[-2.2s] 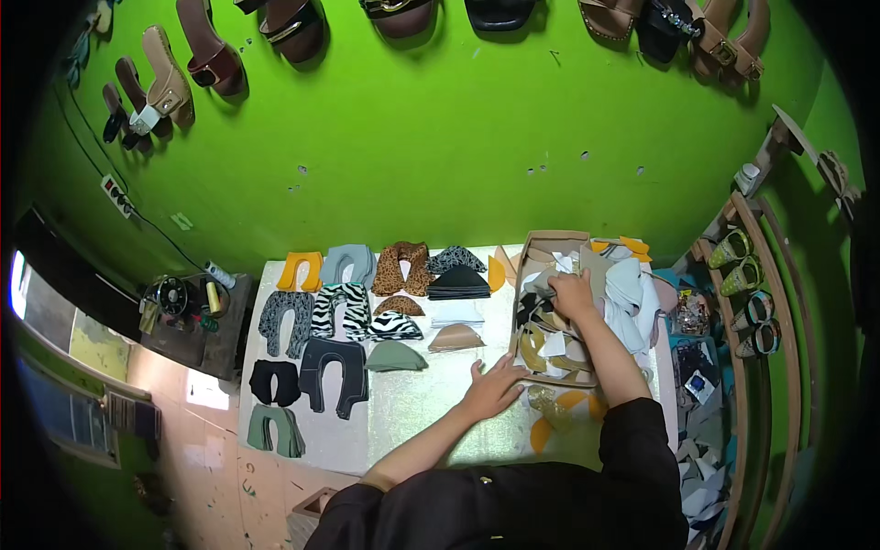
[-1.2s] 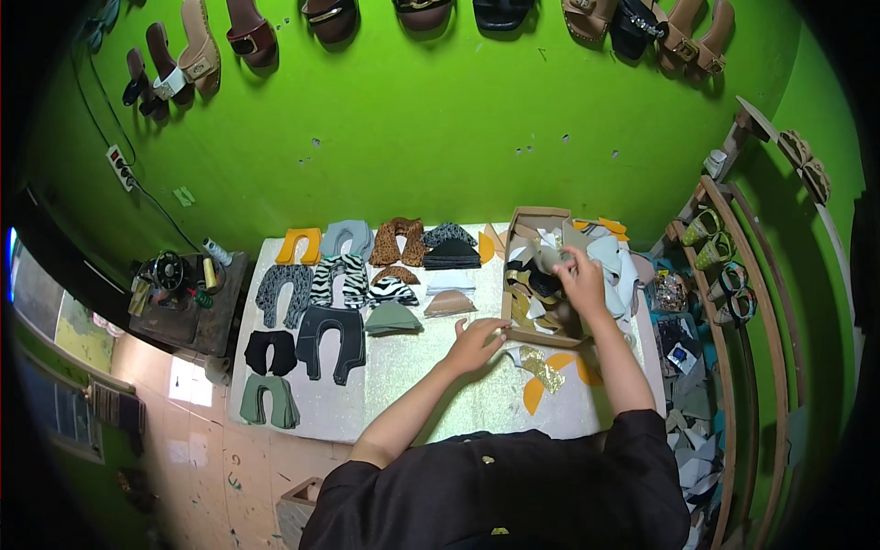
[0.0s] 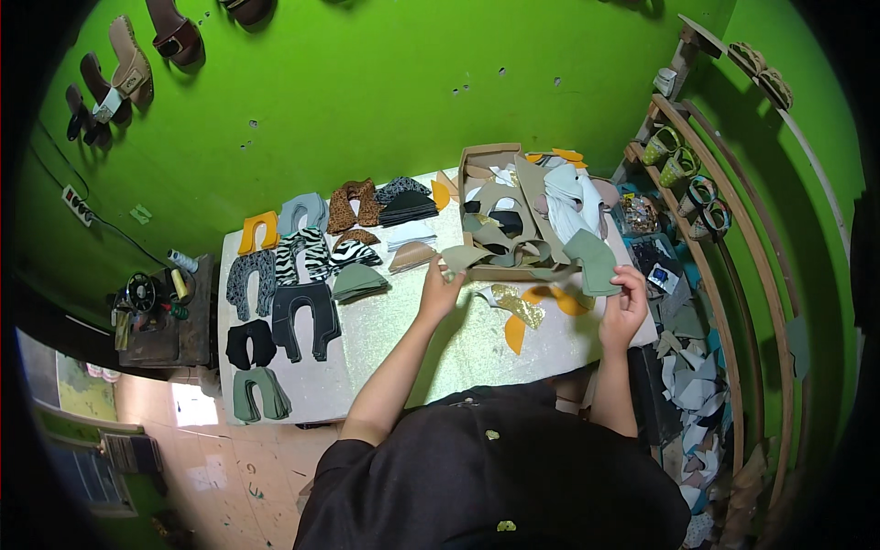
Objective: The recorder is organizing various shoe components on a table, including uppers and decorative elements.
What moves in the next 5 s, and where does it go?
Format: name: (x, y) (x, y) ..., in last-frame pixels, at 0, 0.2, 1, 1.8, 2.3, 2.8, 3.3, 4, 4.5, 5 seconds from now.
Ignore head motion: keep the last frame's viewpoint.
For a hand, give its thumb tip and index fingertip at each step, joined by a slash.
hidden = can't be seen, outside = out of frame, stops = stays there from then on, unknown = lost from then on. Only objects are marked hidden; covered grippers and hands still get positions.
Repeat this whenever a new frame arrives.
green U-shaped shoe upper: (593, 261) (582, 287) (332, 374) (397, 360) (403, 354) (397, 354) (413, 361) stops
green U-shaped shoe upper: hidden hidden hidden hidden hidden hidden hidden (476, 255) (433, 298) (426, 341)
green U-shaped shoe upper: hidden hidden hidden hidden hidden hidden hidden (473, 250) (434, 292) (428, 337)
left hand: (460, 272)/(448, 258) (480, 274)/(458, 246) (445, 339)/(435, 319) (424, 361)/(396, 339) (435, 392)/(393, 372) (433, 385)/(398, 366) (428, 381)/(423, 361) (433, 334)/(429, 317) (444, 320)/(441, 314) (424, 326)/(421, 324)
right hand: (607, 286)/(611, 281) (602, 295)/(607, 295) (444, 337)/(432, 304) (449, 360)/(458, 330) (455, 375)/(458, 341) (451, 378)/(443, 352) (460, 329)/(454, 317) (485, 236)/(478, 236) (446, 297)/(436, 292) (436, 339)/(423, 317)

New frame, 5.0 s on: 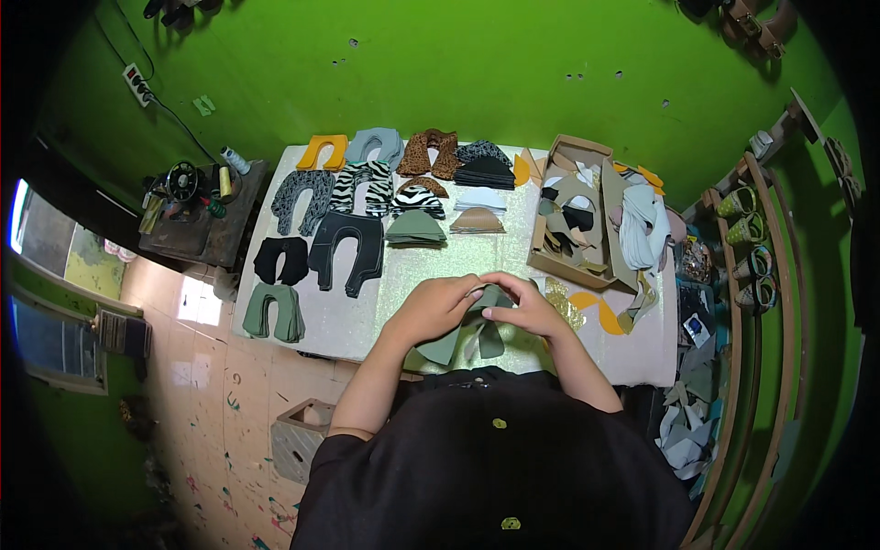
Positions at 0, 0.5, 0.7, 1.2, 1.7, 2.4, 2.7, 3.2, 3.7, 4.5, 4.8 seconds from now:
green U-shaped shoe upper: (474, 311) (471, 300) (466, 310) (460, 315) (441, 344) (465, 314) (454, 313) (458, 313) (475, 321) (475, 321) hidden
green U-shaped shoe upper: (474, 308) (472, 296) (470, 307) (465, 313) (484, 339) (544, 277) (544, 277) (544, 277) (543, 276) (471, 304) (460, 317)
left hand: (479, 295)/(474, 292) (467, 314)/(449, 282) (463, 316)/(444, 295) (444, 327)/(433, 307) (450, 337)/(450, 319) (447, 316)/(444, 312) (435, 311)/(432, 314) (438, 314)/(427, 318) (460, 334)/(457, 309) (442, 315)/(449, 305) (437, 320)/(435, 324)
right hand: (485, 313)/(478, 286) (488, 312)/(488, 301) (480, 321)/(485, 308) (482, 323)/(490, 305) (488, 333)/(486, 328) (497, 319)/(503, 323) (488, 319)/(490, 324) (491, 320)/(497, 329) (565, 287)/(587, 285) (508, 293)/(506, 292) (488, 314)/(493, 319)

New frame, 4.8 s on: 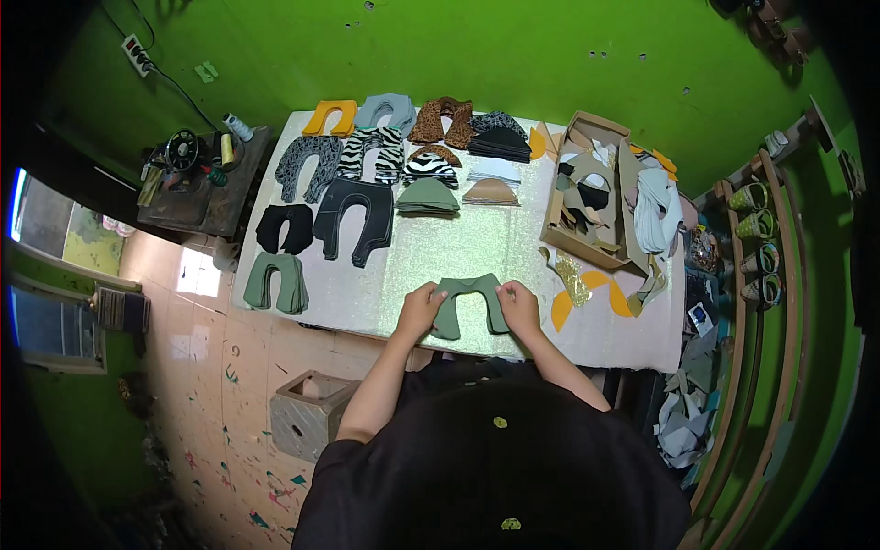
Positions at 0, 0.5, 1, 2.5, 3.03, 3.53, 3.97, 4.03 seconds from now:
green U-shaped shoe upper: (469, 290) (469, 290) (470, 287) (495, 310) (495, 310) (495, 310) (495, 310) hidden
green U-shaped shoe upper: hidden hidden hidden (596, 173) (585, 216) (500, 283) (477, 289) (480, 300)
left hand: (446, 293)/(443, 297) (447, 293)/(434, 299) (447, 293)/(435, 277) (475, 296)/(471, 276) (505, 280)/(494, 241) (445, 279)/(464, 257) (444, 301)/(466, 297) (453, 311)/(468, 310)
right hand: (498, 289)/(502, 293) (498, 295)/(502, 301) (500, 293)/(509, 277) (599, 210)/(600, 211) (581, 218)/(578, 207) (543, 282)/(537, 263) (528, 292)/(527, 259) (521, 294)/(522, 256)

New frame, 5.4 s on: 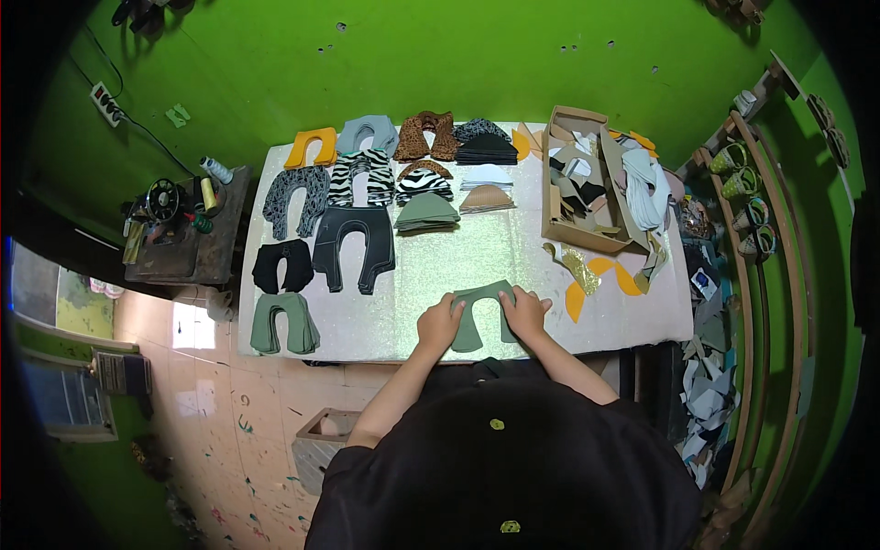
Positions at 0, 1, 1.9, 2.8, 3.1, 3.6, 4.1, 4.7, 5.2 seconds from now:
green U-shaped shoe upper: (483, 298) (525, 316) (525, 316) (525, 316) (525, 316) (525, 316) hidden hidden hidden
green U-shaped shoe upper: hidden hidden hidden (615, 179) (619, 175) (515, 310) (512, 303) (477, 306) (477, 299)
left hand: (464, 305)/(453, 301) (473, 312)/(471, 290) (448, 319)/(447, 309) (493, 301)/(493, 292) (536, 283)/(524, 257) (500, 286)/(509, 268) (479, 311)/(493, 305) (462, 309)/(456, 316) (458, 317)/(448, 327)
right hand: (502, 296)/(511, 300) (588, 222)/(591, 209) (609, 201)/(611, 189) (627, 189)/(625, 167) (622, 216)/(619, 194) (554, 303)/(547, 268) (535, 301)/(528, 299) (505, 318)/(514, 319) (503, 310)/(511, 312)

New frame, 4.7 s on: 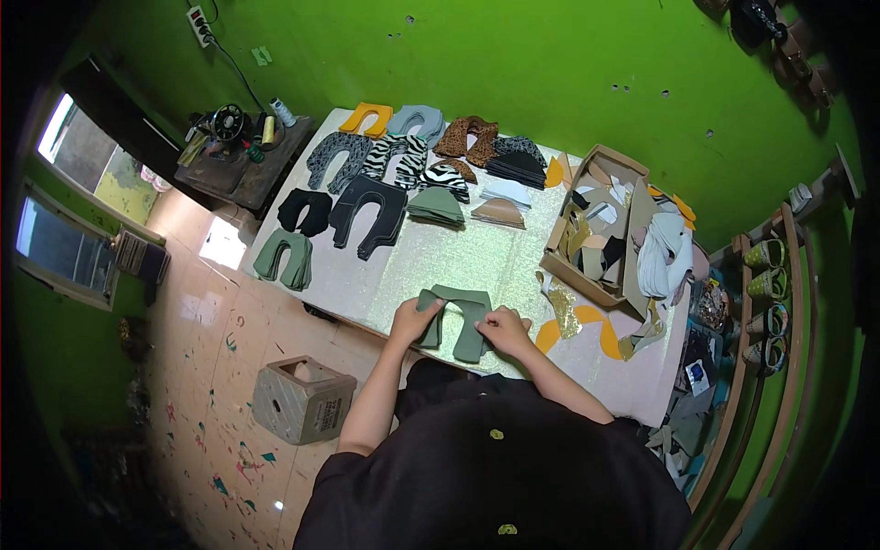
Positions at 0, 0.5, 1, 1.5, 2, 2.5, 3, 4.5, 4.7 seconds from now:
green U-shaped shoe upper: (455, 307) (460, 302) (458, 302) (473, 307) (473, 307) (473, 307) hidden hidden hidden
green U-shaped shoe upper: hidden hidden hidden hidden (587, 247) (484, 311) (453, 314) (455, 306) (466, 309)
left hand: (439, 303)/(434, 309) (436, 311)/(425, 317) (434, 310)/(424, 298) (465, 322)/(456, 295) (469, 312)/(458, 286) (467, 307)/(476, 301) (456, 338)/(453, 290) (481, 322)/(488, 298) (499, 315)/(505, 288)
right hand: (476, 328)/(485, 333) (480, 321)/(488, 327) (481, 323)/(488, 314) (542, 282)/(545, 273) (588, 249)/(588, 251) (495, 320)/(491, 306) (460, 310)/(463, 314) (494, 320)/(496, 305) (547, 287)/(546, 277)

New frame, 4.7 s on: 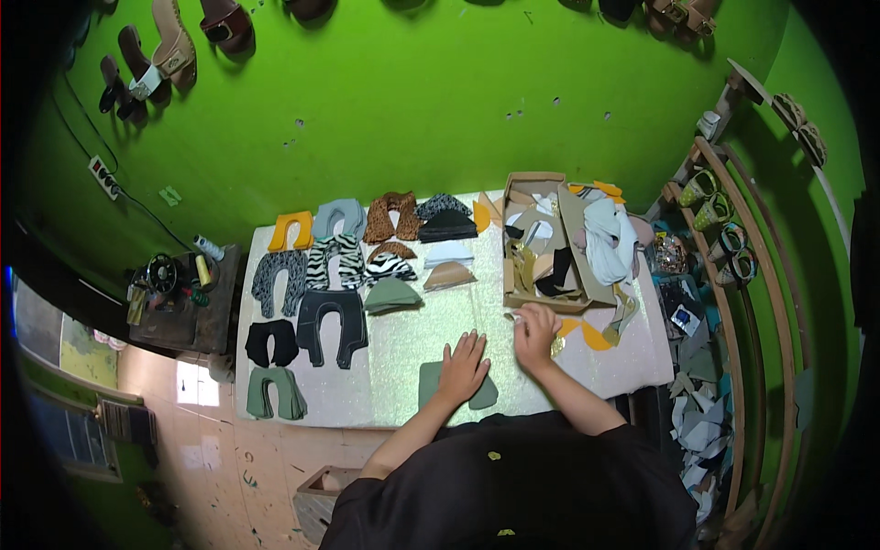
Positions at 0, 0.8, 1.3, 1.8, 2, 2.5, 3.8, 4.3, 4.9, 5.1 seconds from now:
green U-shaped shoe upper: hidden (569, 214) (571, 218) (568, 198) (566, 213) (557, 247) (451, 372) (457, 369) (451, 371) (447, 369)
left hand: (488, 364)/(483, 339) (512, 329)/(520, 302) (512, 331)/(520, 305) (512, 327)/(516, 300) (512, 313)/(511, 287) (519, 294)/(535, 302) (432, 374)/(422, 361) (448, 380)/(436, 350) (442, 370)/(437, 362) (436, 366)/(433, 358)
right hand: (520, 323)/(515, 315) (546, 251)/(547, 252) (552, 251)/(553, 249) (571, 194)/(574, 188) (577, 203)/(579, 195) (573, 254)/(572, 252) (467, 374)/(476, 382) (470, 383)/(474, 345) (455, 365)/(449, 356) (453, 366)/(447, 347)

